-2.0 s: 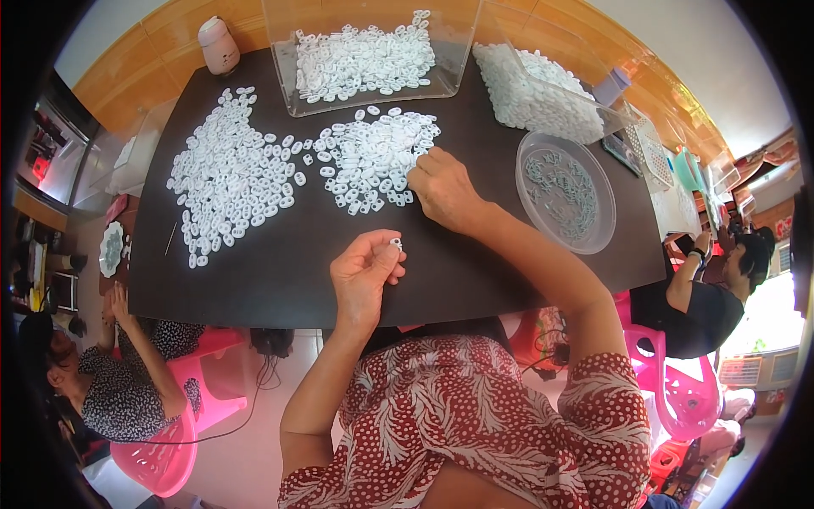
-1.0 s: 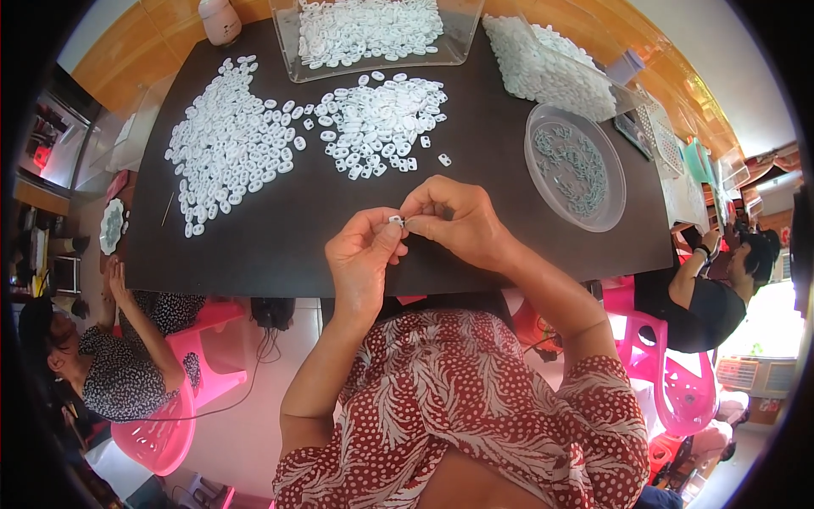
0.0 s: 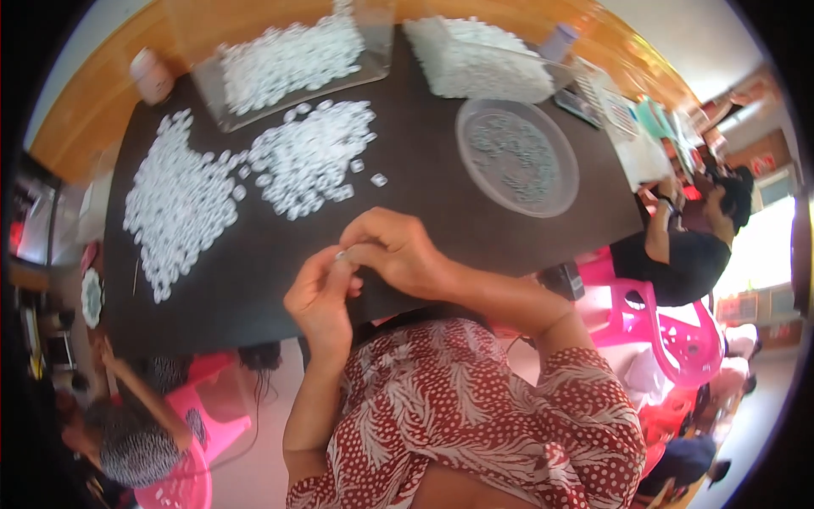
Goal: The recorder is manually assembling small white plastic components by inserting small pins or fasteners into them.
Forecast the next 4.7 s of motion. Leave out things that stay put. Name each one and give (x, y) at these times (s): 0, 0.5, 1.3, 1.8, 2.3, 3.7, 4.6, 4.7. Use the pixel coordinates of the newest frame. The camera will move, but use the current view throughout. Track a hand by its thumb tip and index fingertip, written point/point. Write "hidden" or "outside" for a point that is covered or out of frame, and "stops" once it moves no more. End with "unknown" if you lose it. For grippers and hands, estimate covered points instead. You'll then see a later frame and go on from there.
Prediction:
small metal spring: (353, 250) (356, 247) (357, 251) (357, 251) hidden (329, 246) hidden hidden
right hand: (354, 251)/(352, 242) (455, 181)/(451, 174) (354, 165)/(340, 162) (355, 175)/(353, 177) (354, 182)/(357, 177) (341, 233)/(332, 228) (340, 244)/(336, 241) (340, 246)/(336, 243)

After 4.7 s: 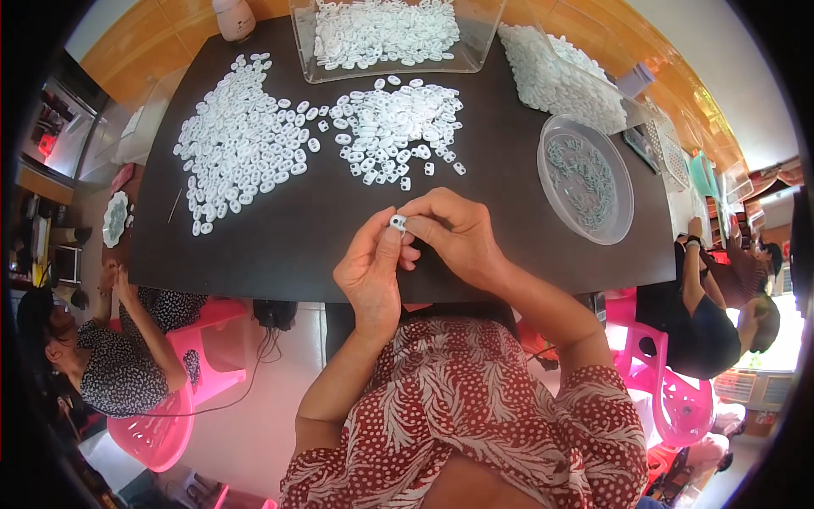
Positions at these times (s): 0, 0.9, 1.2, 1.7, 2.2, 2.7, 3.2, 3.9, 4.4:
white plastic cord-lock piece: (398, 229) (398, 232) (398, 236) (398, 245) (396, 248) (398, 259) (396, 253) (603, 42) hidden
white oval two-hole plastic shell: (398, 221) (396, 223) (397, 227) (397, 238) (395, 242) (397, 255) (396, 251) (603, 42) hidden
left hand: (393, 230)/(392, 210) (382, 229)/(387, 212) (384, 233)/(389, 215) (384, 246)/(387, 229) (382, 250)/(383, 231) (381, 262)/(386, 246) (380, 256)/(387, 240) (415, 188)/(405, 187) (404, 201)/(400, 189)
right hand: (411, 223)/(408, 219) (405, 237)/(405, 218) (405, 244)/(403, 222) (403, 251)/(404, 227) (396, 257)/(403, 229) (396, 263)/(407, 246) (398, 255)/(407, 240) (599, 42)/(604, 36) (566, 124)/(567, 117)

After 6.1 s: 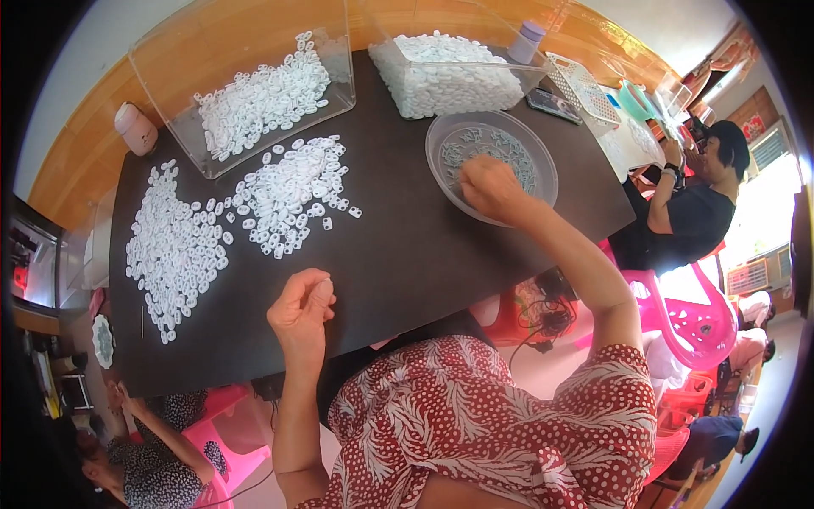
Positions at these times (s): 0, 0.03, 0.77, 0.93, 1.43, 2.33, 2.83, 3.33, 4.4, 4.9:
white plastic cord-lock piece: hidden hidden (334, 277) (333, 284) (333, 290) (330, 294) (328, 295) (319, 288) (312, 288) (310, 288)
small metal spring: hidden hidden (384, 247) (356, 275) (342, 289) (336, 291) (333, 295) (325, 286) (319, 285) (315, 283)
white oval two-hole plastic shell: hidden hidden hidden hidden hidden hidden hidden hidden (318, 230) (346, 267)
left hand: (326, 282)/(324, 278) (326, 282)/(325, 277) (337, 280)/(335, 271) (332, 284)/(334, 279) (332, 292)/(334, 285) (331, 295)/(334, 292) (324, 298)/(328, 291) (318, 291)/(316, 278) (310, 293)/(310, 280) (306, 292)/(305, 279)
right hand: (468, 185)/(470, 183) (469, 183)/(471, 181) (395, 247)/(392, 239) (365, 274)/(361, 265) (350, 287)/(347, 274) (341, 295)/(340, 286) (340, 291)/(343, 288) (333, 279)/(337, 277) (324, 230)/(321, 227) (359, 266)/(347, 258)

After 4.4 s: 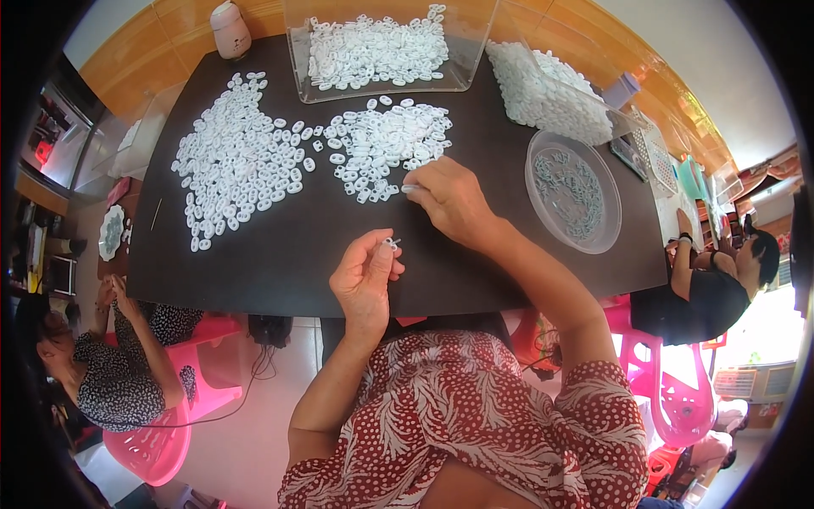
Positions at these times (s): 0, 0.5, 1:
white oval two-hole plastic shell: (410, 188) (424, 233) (426, 236)
right hand: (415, 191)/(415, 186) (436, 236)/(429, 225) (437, 240)/(435, 227)

